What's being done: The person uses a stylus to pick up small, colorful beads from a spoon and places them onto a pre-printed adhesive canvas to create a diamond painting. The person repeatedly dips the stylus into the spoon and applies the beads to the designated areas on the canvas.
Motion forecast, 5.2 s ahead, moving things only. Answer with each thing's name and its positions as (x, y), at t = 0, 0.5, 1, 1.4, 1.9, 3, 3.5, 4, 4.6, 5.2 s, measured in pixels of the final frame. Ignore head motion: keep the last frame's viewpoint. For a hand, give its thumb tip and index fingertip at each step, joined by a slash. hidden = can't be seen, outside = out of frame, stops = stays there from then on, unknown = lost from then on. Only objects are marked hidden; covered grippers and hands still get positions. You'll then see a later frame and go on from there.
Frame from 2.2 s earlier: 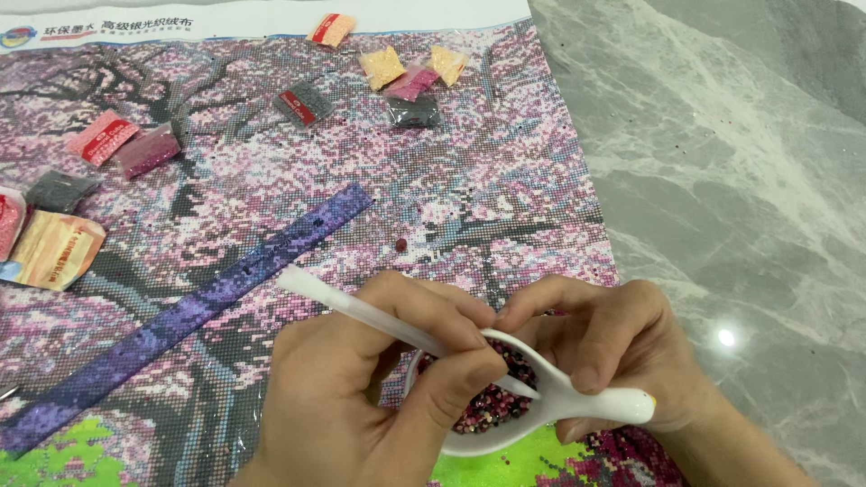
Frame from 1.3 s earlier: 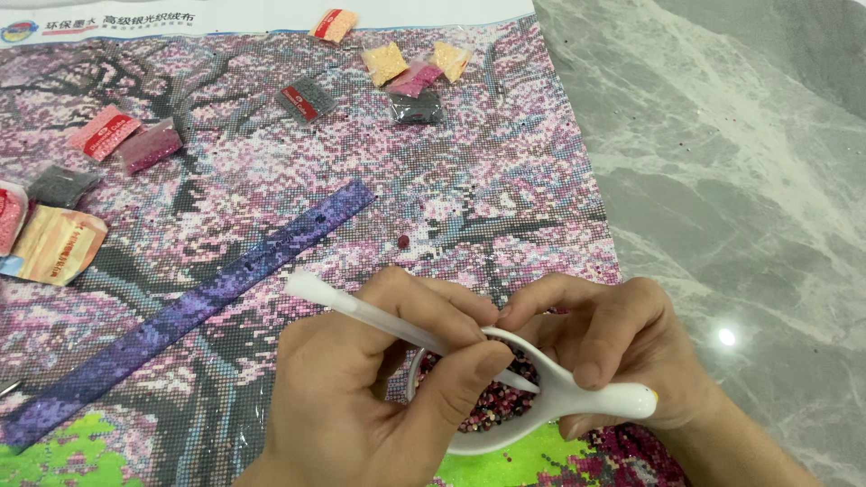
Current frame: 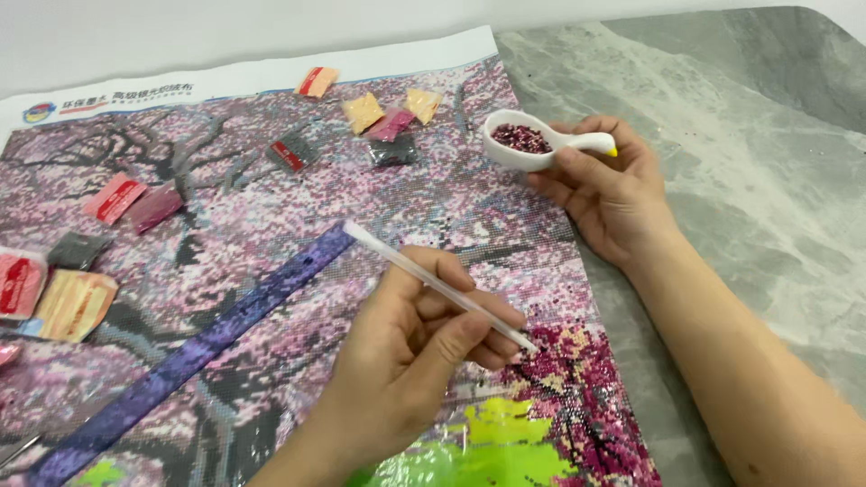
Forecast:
translucent white stylus: (441, 287) (530, 266) (550, 276) (568, 286) (567, 293) (563, 280) (565, 281) (400, 166) (368, 242) (403, 250)
white duck-shaped spoon of beads: (536, 141) (525, 152) (523, 157) (523, 157) (524, 158) (524, 159) (525, 159) (521, 163) (487, 272) (485, 288)
left hand: (481, 318)/(472, 297) (550, 295)/(561, 277) (560, 303)/(574, 287) (567, 308)/(582, 300) (570, 313)/(588, 302) (568, 309)/(583, 307) (569, 307)/(583, 303) (476, 218)/(466, 191) (444, 250)/(443, 249) (461, 263)/(457, 262)
right hand: (565, 155)/(579, 138) (548, 166)/(558, 145) (542, 170)/(557, 149) (543, 169)/(554, 144) (543, 170)/(554, 147) (543, 170)/(554, 147) (542, 169)/(553, 150) (543, 180)/(557, 154) (534, 290)/(530, 251) (536, 307)/(533, 266)

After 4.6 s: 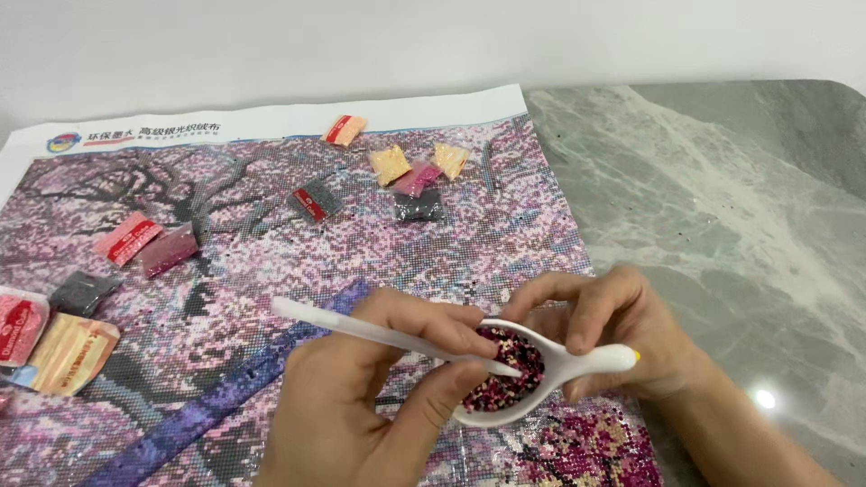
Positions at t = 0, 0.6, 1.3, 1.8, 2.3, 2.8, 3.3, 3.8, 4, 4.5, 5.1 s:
translucent white stylus: (395, 340) (431, 346) (425, 336) (477, 367) (546, 344) (550, 352) (557, 359) (576, 376) (510, 322) (425, 328) (476, 350)
white duck-shaped spoon of beads: (521, 369) (517, 385) (521, 380) (543, 232) (534, 241) (533, 245) (535, 247) (531, 245) (530, 247) (550, 393) (544, 402)
left hand: (481, 356)/(479, 353) (498, 368)/(492, 365) (485, 367)/(468, 354) (527, 394)/(533, 387) (571, 384)/(578, 361) (574, 394)/(581, 377) (578, 397)/(584, 386) (584, 405)/(601, 396) (559, 365)/(560, 335) (509, 366)/(491, 335) (536, 382)/(525, 358)
right hand: (575, 396)/(573, 353) (575, 413)/(574, 367) (577, 407)/(575, 357) (573, 252)/(586, 230) (557, 256)/(574, 236) (552, 257)/(569, 237) (555, 258)/(568, 238) (550, 258)/(568, 236) (552, 262)/(567, 238) (614, 400)/(597, 360) (616, 407)/(604, 368)

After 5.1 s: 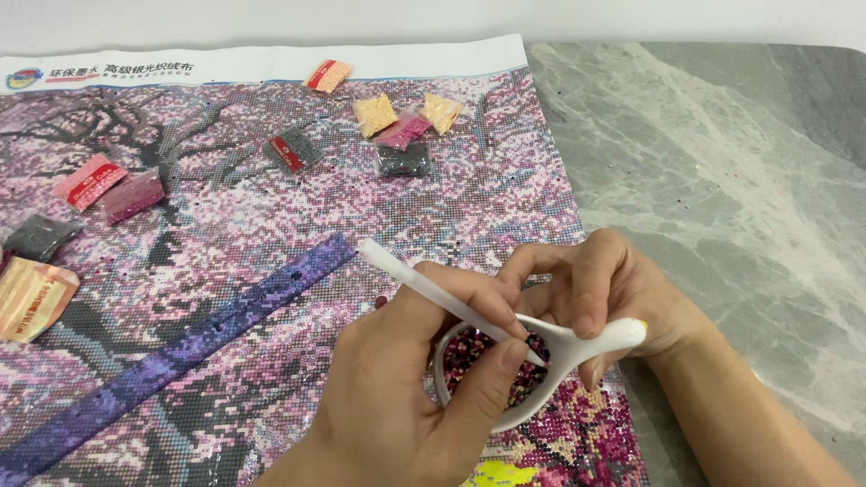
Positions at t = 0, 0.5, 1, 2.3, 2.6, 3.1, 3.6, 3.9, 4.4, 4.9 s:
translucent white stylus: (452, 304) (452, 304) (444, 298) (420, 297) (483, 316) (529, 330) (539, 335) (515, 326) (530, 343) (519, 339)
white duck-shaped spoon of beads: (525, 365) (526, 364) (525, 365) (568, 269) (542, 211) (535, 206) (533, 210) stops
left hand: (515, 340)/(506, 315) (516, 343)/(503, 313) (510, 341)/(498, 312) (520, 349)/(496, 319) (543, 356)/(545, 339) (558, 367)/(565, 354) (560, 370)/(569, 357) (556, 361)/(565, 358) (560, 373)/(566, 370) (557, 372)/(562, 366)
right hand: (600, 371)/(590, 331) (607, 377)/(589, 329) (608, 377)/(589, 331) (625, 292)/(633, 259) (578, 236)/(592, 206) (562, 228)/(578, 199) stops

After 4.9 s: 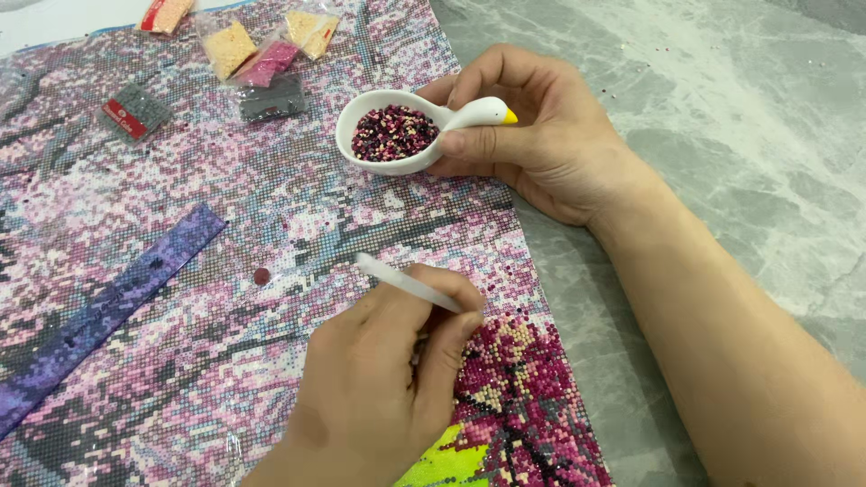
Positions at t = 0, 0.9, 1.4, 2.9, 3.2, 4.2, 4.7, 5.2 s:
translucent white stylus: (414, 287) (432, 306) (408, 324) (423, 306) (393, 297) (122, 446) stops
white duck-shaped spoon of beads: (409, 131) (408, 136) (408, 137) (408, 139) (406, 138) (375, 147) stops
purple plastic ruler: (88, 327) (88, 327) (88, 327) (88, 327) (88, 327) (131, 321) (357, 392) (379, 351)
left hand: (461, 317)/(468, 308) (470, 326)/(475, 321) (461, 330)/(463, 330) (474, 322)/(478, 314) (465, 312)/(466, 305) (125, 358)/(93, 313) (360, 486)/(355, 402) (465, 372)/(388, 298)
right hand: (444, 151)/(458, 111) (445, 154)/(456, 116) (444, 157)/(456, 119) (443, 158)/(455, 120) (444, 158)/(455, 118) (502, 108)/(529, 54) (554, 213)/(470, 197) (545, 291)/(583, 233)

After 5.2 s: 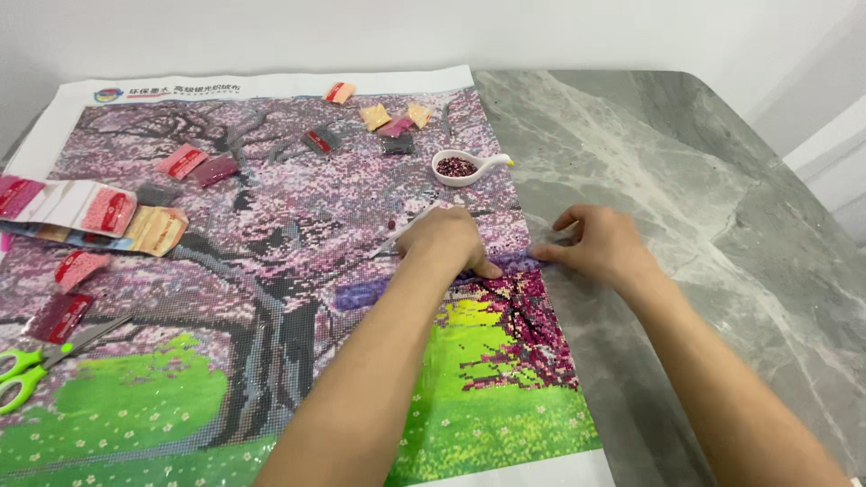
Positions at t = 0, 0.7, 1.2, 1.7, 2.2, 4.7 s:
purple plastic ruler: (440, 279) (456, 273) (458, 272) (455, 272) (462, 270) (462, 270)
left hand: (495, 271)/(454, 242) (493, 265)/(500, 268) (436, 269)/(450, 281) (447, 357)/(465, 337) (434, 390)/(444, 369) unknown
right hand: (534, 255)/(556, 230) (545, 274)/(517, 269) (549, 274)/(518, 271) (554, 279)/(514, 264) (502, 437)/(483, 411) (541, 167)/(536, 144)

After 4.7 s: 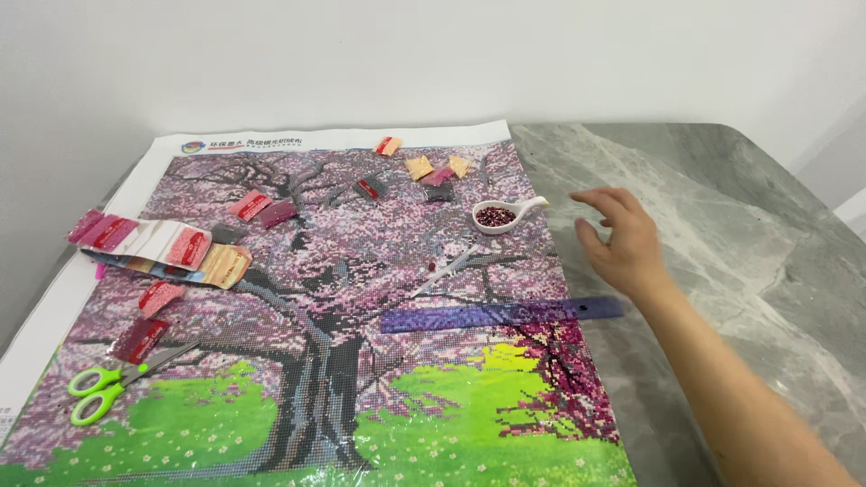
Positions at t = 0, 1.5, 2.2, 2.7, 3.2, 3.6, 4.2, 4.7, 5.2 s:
translucent white stylus: (444, 272) (431, 278) (428, 279) (399, 259) (399, 259) (395, 259) (405, 266) (405, 269) (398, 262)
small dark red wax piece: (430, 266) hidden hidden (442, 281) (435, 288) (430, 291) (433, 303) (435, 299) (432, 295)
right hand: (577, 221)/(572, 200) (485, 254)/(487, 238) (445, 287)/(435, 271) (446, 287)/(445, 274) (439, 295)/(434, 285) (435, 296)/(430, 285) (440, 299)/(435, 294) stops

